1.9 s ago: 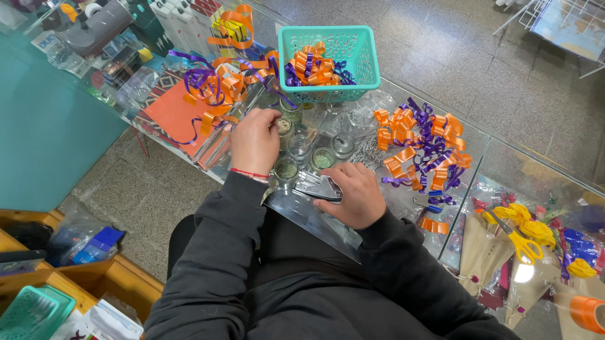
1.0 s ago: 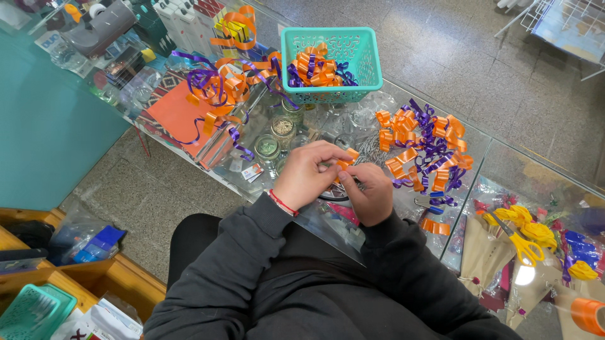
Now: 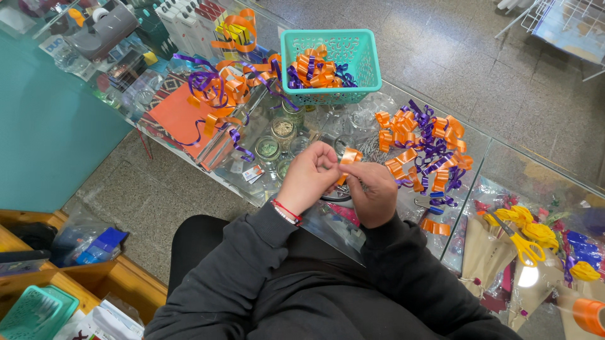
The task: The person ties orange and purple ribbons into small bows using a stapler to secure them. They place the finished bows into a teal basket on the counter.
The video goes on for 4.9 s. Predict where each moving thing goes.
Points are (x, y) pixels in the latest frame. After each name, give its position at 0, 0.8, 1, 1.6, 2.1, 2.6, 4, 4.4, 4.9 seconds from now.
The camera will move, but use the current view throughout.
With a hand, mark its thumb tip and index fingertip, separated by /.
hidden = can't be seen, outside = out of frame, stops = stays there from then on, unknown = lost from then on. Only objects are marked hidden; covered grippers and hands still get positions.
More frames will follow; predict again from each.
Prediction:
orange ribbon strip: (349, 161) (352, 173) (348, 174) (348, 183) (357, 183) (352, 179) (352, 182) (342, 189) (337, 191)
left hand: (339, 171)/(337, 164) (349, 181)/(350, 180) (348, 179)/(350, 176) (345, 172)/(346, 167) (346, 176)/(351, 175) (342, 177)/(346, 175) (337, 177)/(342, 174) (334, 176)/(336, 179) (330, 179)/(333, 178)
right hand: (348, 171)/(340, 166) (351, 166)/(348, 166) (350, 169)/(350, 165) (348, 170)/(347, 175) (358, 175)/(351, 180) (357, 177)/(348, 177) (349, 179)/(346, 179) (343, 177)/(342, 178) (339, 182)/(338, 183)

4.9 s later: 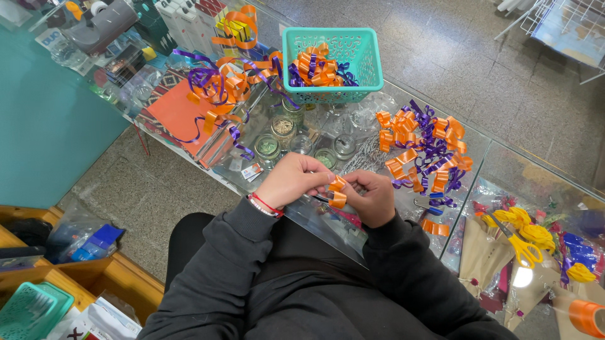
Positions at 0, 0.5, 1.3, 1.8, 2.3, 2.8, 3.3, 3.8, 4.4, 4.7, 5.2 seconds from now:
orange ribbon strip: (337, 191) (338, 191) (333, 196) (334, 192) (335, 186) (347, 185) (343, 186) (336, 184) (338, 178) (339, 183) (345, 176)
right hand: (339, 182)/(338, 182) (338, 181)/(337, 183) (341, 187)/(337, 186) (341, 181)/(335, 184) (344, 177)/(340, 182) (346, 172)/(341, 179) (346, 180)/(341, 183) (346, 176)/(339, 180) (334, 181)/(337, 207) (346, 176)/(337, 195) (333, 182)/(346, 196)

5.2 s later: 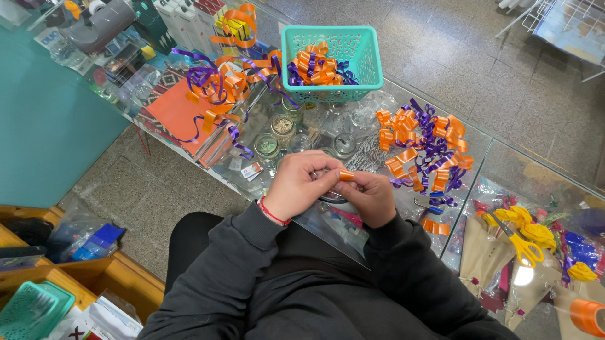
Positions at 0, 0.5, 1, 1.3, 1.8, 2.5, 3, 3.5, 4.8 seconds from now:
left hand: (338, 170)/(344, 173) (336, 177)/(341, 178) (332, 174)/(334, 175) (331, 173)/(334, 175) (330, 174)/(332, 176) (327, 173)/(327, 175) (328, 176)/(329, 177) (332, 179)/(332, 178) (336, 180)/(336, 174)
right hand: (333, 182)/(346, 195) (352, 175)/(342, 163) (349, 174)/(344, 158) (349, 178)/(343, 159) (347, 173)/(347, 162) (341, 178)/(353, 166) (341, 180)/(351, 150) (341, 180)/(347, 154) (344, 180)/(352, 173)

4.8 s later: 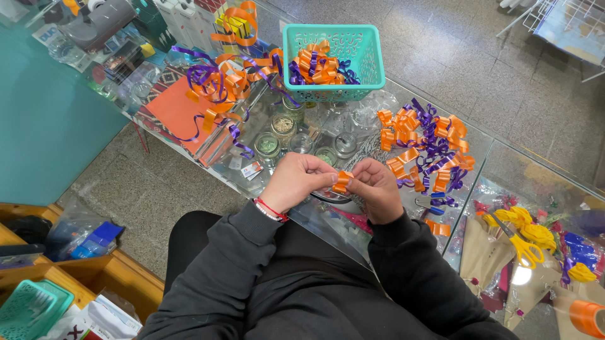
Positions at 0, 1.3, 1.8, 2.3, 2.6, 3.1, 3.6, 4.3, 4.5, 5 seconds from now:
left hand: (337, 180)/(337, 174) (336, 177)/(335, 177) (338, 183)/(341, 175) (331, 178)/(335, 162) (327, 180)/(335, 164) (328, 181)/(336, 167) (336, 181)/(337, 153) (337, 182)/(339, 179) stops
right hand: (345, 179)/(353, 173) (353, 177)/(337, 172) (348, 177)/(349, 169) (348, 177)/(344, 175) (344, 181)/(342, 178) (340, 186)/(339, 179) (343, 184)/(340, 178) (345, 180)/(343, 175) (343, 179)/(341, 175) (340, 182)/(339, 179)

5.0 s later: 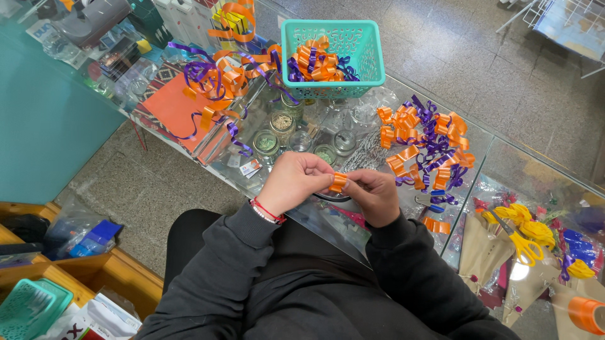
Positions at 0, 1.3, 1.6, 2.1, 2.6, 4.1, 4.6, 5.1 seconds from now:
orange ribbon strip: (338, 182) (313, 165) (304, 162) (309, 170) (308, 175) (298, 168) (299, 61) hidden
black and silver stapler: (330, 195) (326, 187) (343, 170) (339, 180) (333, 190) (324, 187) (325, 181) (325, 181)
left hand: (332, 180)/(335, 175) (311, 163)/(314, 158) (300, 160)/(303, 155) (307, 167)/(309, 161) (302, 171)/(305, 167) (294, 163)/(299, 161) (291, 65)/(295, 63) (266, 68)/(273, 60)
right hand: (340, 180)/(338, 176) (326, 201)/(332, 171) (338, 184)/(341, 163) (328, 197)/(328, 170) (332, 199)/(322, 178) (322, 202)/(334, 179) (322, 203)/(334, 171) (323, 202)/(334, 171)

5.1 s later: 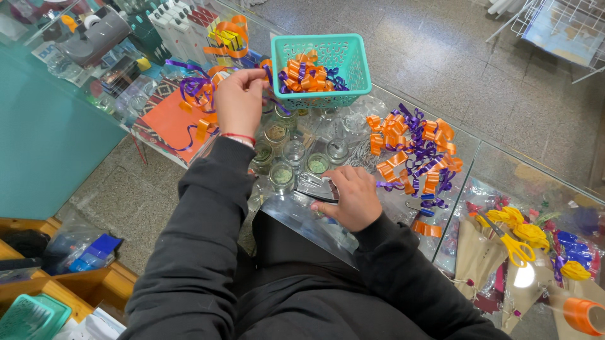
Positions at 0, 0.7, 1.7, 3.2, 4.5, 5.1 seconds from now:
purple ribbon strip: hidden hidden (330, 179) (332, 190) (335, 194) (335, 197)
left hand: (256, 82)/(263, 75) (271, 120)/(268, 129) (329, 197)/(335, 192) (330, 180)/(336, 176) (328, 185)/(336, 181) (321, 195)/(337, 190)
right hand: (315, 209)/(325, 179) (315, 208)/(324, 179) (334, 183)/(331, 184) (335, 184)/(332, 198) (341, 185)/(332, 196) (339, 187)/(333, 195)

